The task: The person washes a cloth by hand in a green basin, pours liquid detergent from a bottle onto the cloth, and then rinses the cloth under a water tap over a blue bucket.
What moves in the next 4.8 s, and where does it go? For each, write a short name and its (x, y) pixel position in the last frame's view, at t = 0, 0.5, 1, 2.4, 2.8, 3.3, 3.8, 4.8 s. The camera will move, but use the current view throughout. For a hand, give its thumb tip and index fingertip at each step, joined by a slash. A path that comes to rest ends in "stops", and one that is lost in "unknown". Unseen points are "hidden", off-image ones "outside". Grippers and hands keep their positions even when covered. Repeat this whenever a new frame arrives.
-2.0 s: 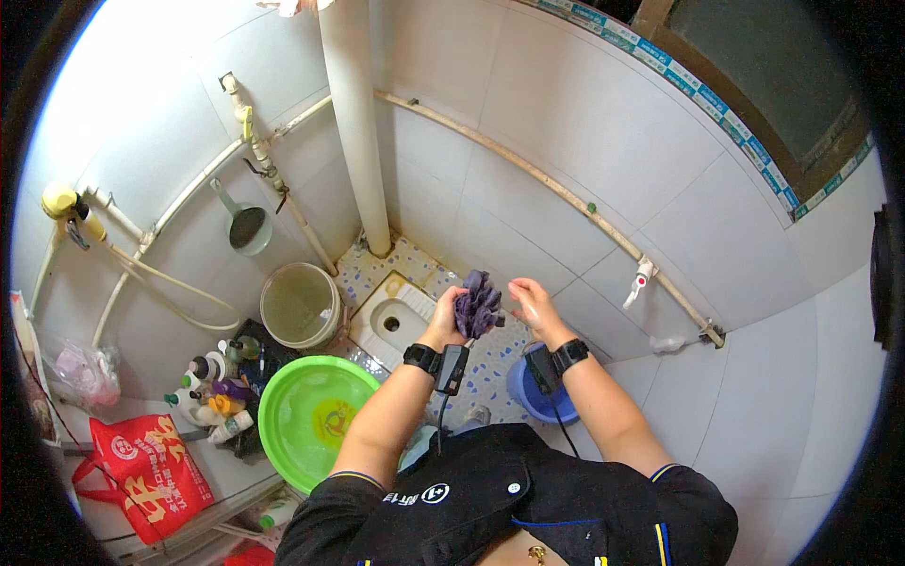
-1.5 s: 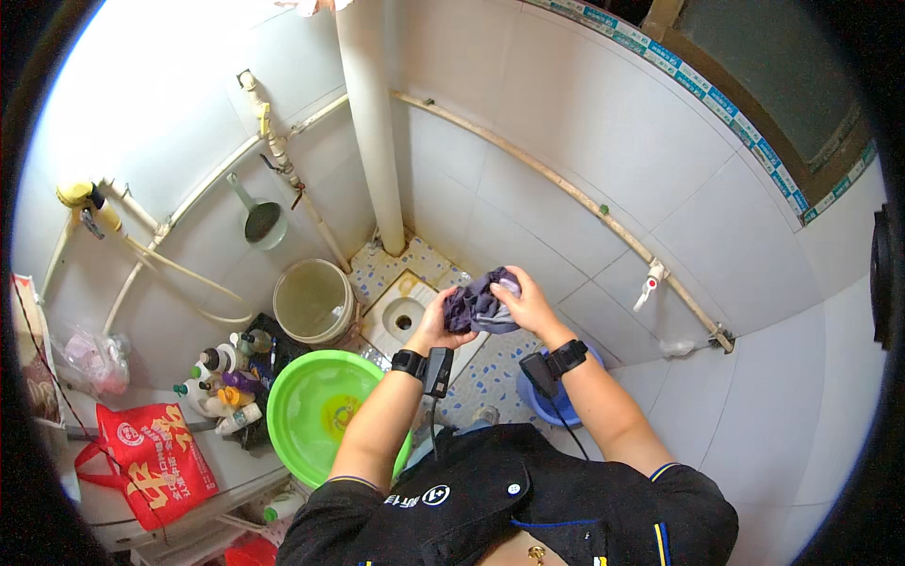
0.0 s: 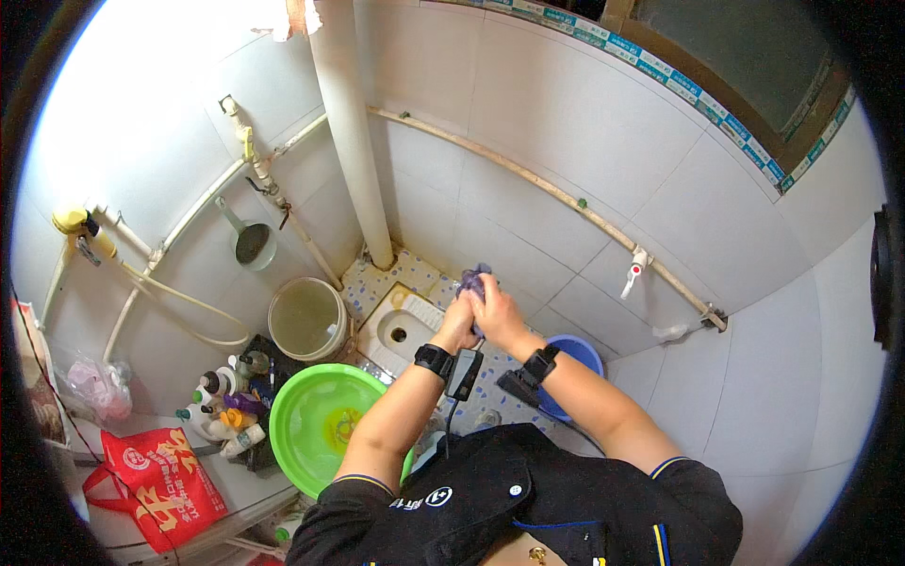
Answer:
purple cloth: (475, 283) (482, 296) (484, 297) (492, 299) (486, 296) (479, 311) (456, 323) (475, 324)
left hand: (466, 285)/(483, 287) (480, 292)/(490, 292) (465, 288)/(477, 287) (435, 319)/(439, 305) (411, 308)/(420, 315) (385, 298)/(391, 301) (380, 287)/(391, 287) (475, 303)/(487, 312)
right hand: (468, 294)/(478, 274) (484, 288)/(489, 274) (500, 285)/(496, 274) (540, 267)/(544, 252) (564, 269)/(570, 266) (563, 292)/(559, 282) (535, 330)/(544, 318) (473, 291)/(486, 294)

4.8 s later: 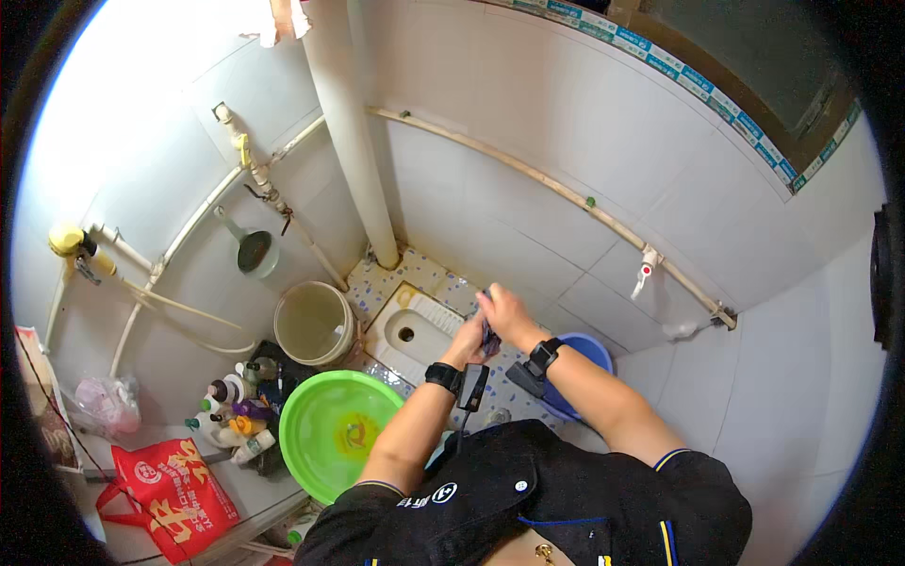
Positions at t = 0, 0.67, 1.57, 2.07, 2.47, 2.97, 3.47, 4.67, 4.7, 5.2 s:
purple cloth: (488, 328) (492, 291) (503, 290) (469, 290) (486, 291) (491, 304) (463, 298) (480, 306) (481, 305) (477, 297)
left hand: (487, 307)/(500, 316) (453, 291)/(467, 288) (489, 282)/(497, 287) (467, 285)/(484, 284) (467, 290)/(474, 286) (493, 295)/(499, 297) (449, 280)/(476, 281) (469, 285)/(483, 295) (467, 283)/(481, 293) (439, 302)/(442, 297)
right hand: (486, 296)/(499, 299) (508, 290)/(504, 281) (502, 276)/(513, 265) (468, 291)/(471, 284) (505, 271)/(506, 270) (495, 283)/(497, 272) (473, 295)/(469, 289) (482, 288)/(487, 279) (483, 287)/(488, 278) (516, 278)/(505, 277)

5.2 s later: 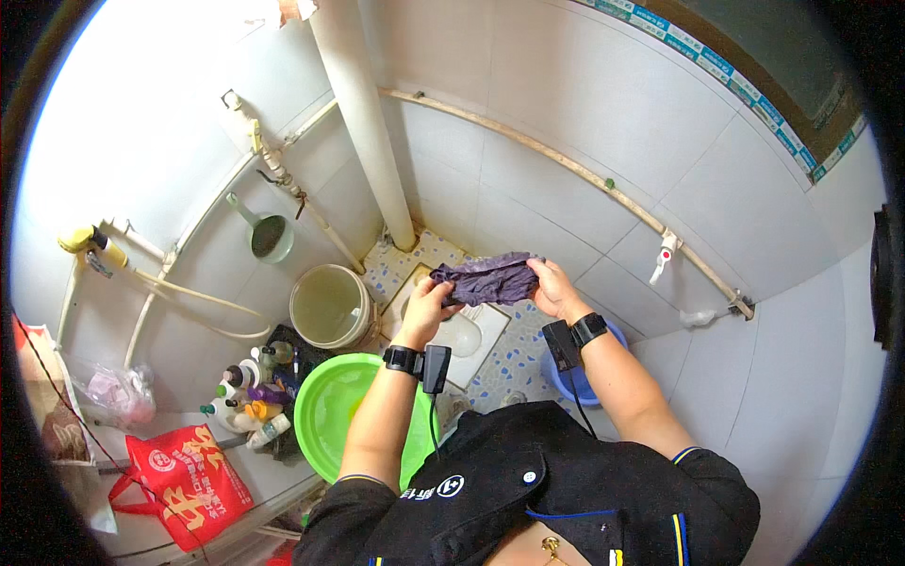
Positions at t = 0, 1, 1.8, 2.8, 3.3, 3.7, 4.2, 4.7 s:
purple cloth: (489, 280) (479, 285) (480, 297) (478, 316) (488, 314) (492, 314) (487, 288) (490, 291)
left hand: (450, 286)/(453, 281) (443, 264)/(458, 269) (454, 271)/(466, 276) (449, 291)/(449, 296) (463, 277)/(493, 300) (486, 277)/(498, 287) (480, 298)/(477, 303) (446, 270)/(458, 273)
right hand: (528, 260)/(518, 259) (522, 267)/(520, 267) (488, 282)/(487, 273) (506, 325)/(509, 305) (484, 293)/(484, 292) (485, 276)/(495, 281) (514, 260)/(504, 265) (520, 276)/(520, 276)

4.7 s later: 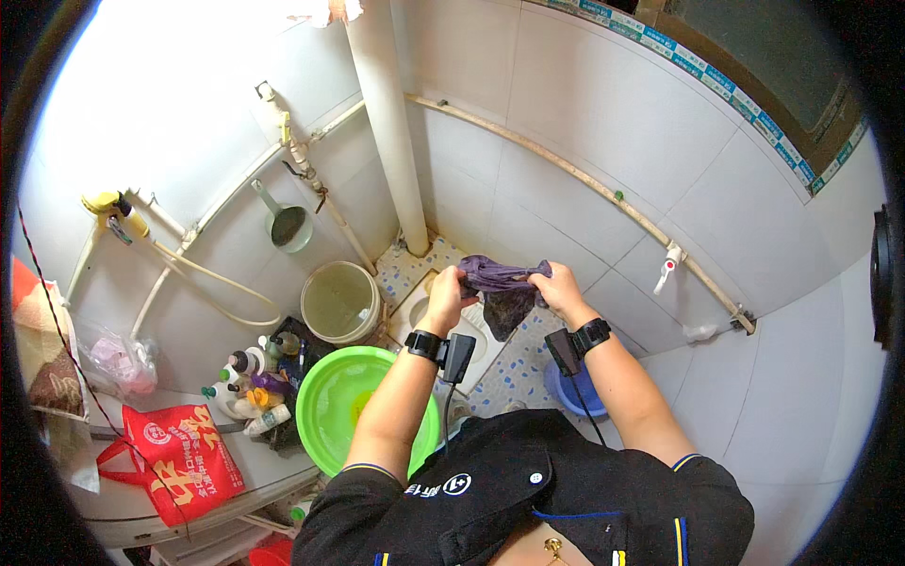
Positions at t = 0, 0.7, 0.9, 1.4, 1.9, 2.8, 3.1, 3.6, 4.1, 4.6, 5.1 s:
purple cloth: (502, 289) (514, 306) (511, 304) (497, 297) (509, 298) (520, 302) (528, 295) (507, 293) (528, 291) (539, 302) (519, 290)
left hand: (462, 266)/(473, 270) (508, 268)/(522, 279) (515, 277)/(515, 276) (466, 289)/(463, 281) (454, 277)/(473, 285) (510, 264)/(513, 273) (506, 300)/(492, 298) (499, 267)/(516, 277) (525, 274)/(529, 277) (537, 300)/(513, 267) (530, 270)/(526, 276)
right hand: (531, 276)/(532, 278) (513, 278)/(520, 282) (523, 273)/(525, 273) (523, 305)/(529, 297) (552, 277)/(545, 285) (526, 295)/(527, 292) (551, 266)/(549, 275) (515, 275)/(520, 276) (543, 276)/(549, 282) (542, 271)/(540, 268) (519, 302)/(531, 276)

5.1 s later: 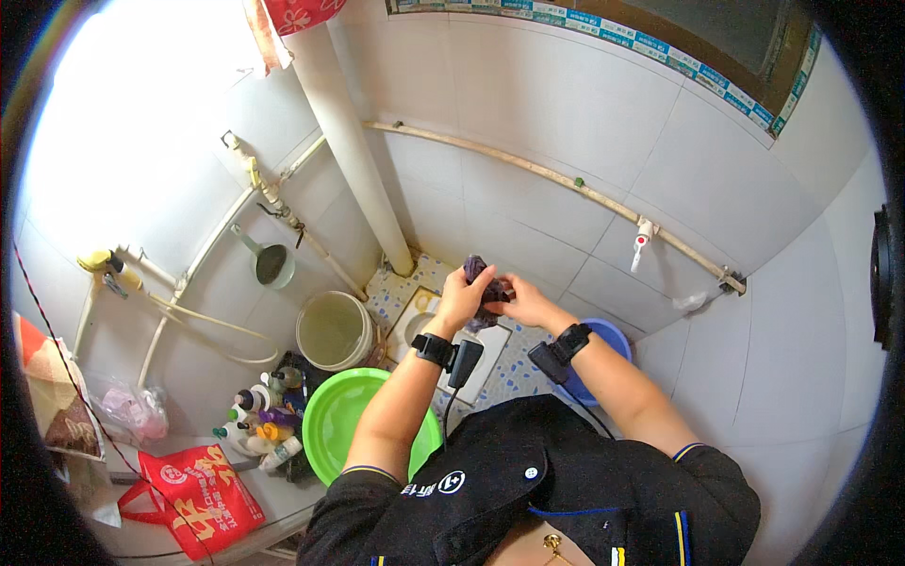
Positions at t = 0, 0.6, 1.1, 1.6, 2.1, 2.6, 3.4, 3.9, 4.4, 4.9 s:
purple cloth: (486, 291) (479, 302) (496, 310) (504, 323) (490, 313) (495, 311) (493, 309) (515, 291) (497, 303) (497, 298)
left hand: (491, 271)/(490, 278) (446, 281)/(441, 280) (465, 280)/(482, 300) (497, 282)/(511, 290) (446, 265)/(453, 269) (473, 275)/(495, 289) (475, 278)/(482, 275) (465, 306)/(456, 306) (459, 280)/(493, 285) (492, 283)/(499, 282)
right hand: (488, 304)/(498, 277) (519, 300)/(523, 301) (526, 259)/(510, 271) (503, 282)/(511, 284) (529, 316)/(528, 310) (492, 278)/(496, 288) (492, 300)/(496, 288) (557, 246)/(546, 252) (510, 263)/(509, 278) (503, 272)/(509, 276)

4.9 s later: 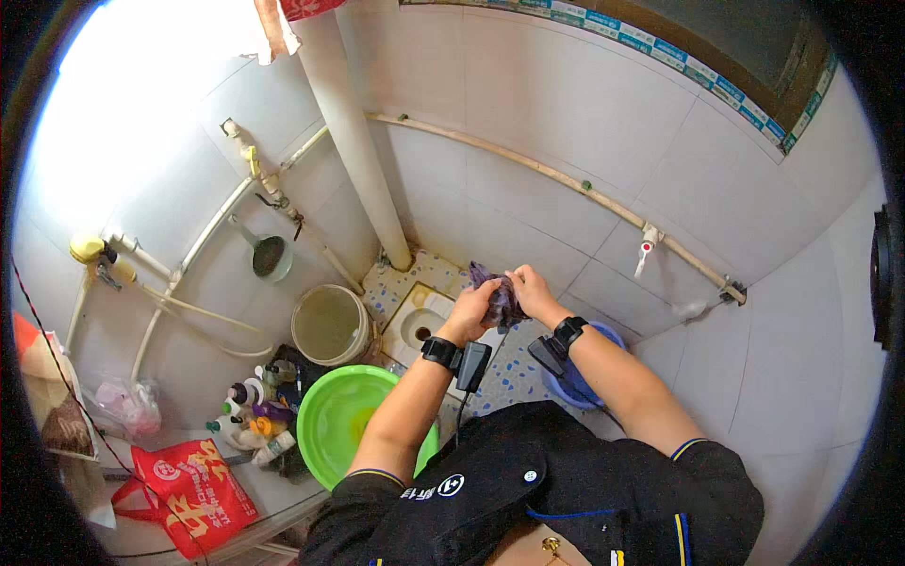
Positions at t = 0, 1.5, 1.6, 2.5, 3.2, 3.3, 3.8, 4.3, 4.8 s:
purple cloth: (499, 300) (503, 296) (502, 297) (495, 302) (511, 293) (499, 294) (498, 304) (486, 290) (478, 306)
left hand: (495, 284)/(501, 283) (473, 254)/(480, 259) (468, 257)/(473, 262) (487, 277)/(502, 283) (469, 298)/(480, 307) (453, 275)/(480, 289) (492, 290)/(492, 293) (467, 263)/(479, 265) (463, 268)/(488, 278)
right hand: (505, 274)/(512, 278) (494, 277)/(493, 261) (495, 271)/(492, 260) (495, 282)/(502, 277) (538, 248)/(529, 256) (524, 255)/(521, 260) (489, 273)/(498, 273) (492, 256)/(494, 254) (468, 277)/(479, 275)

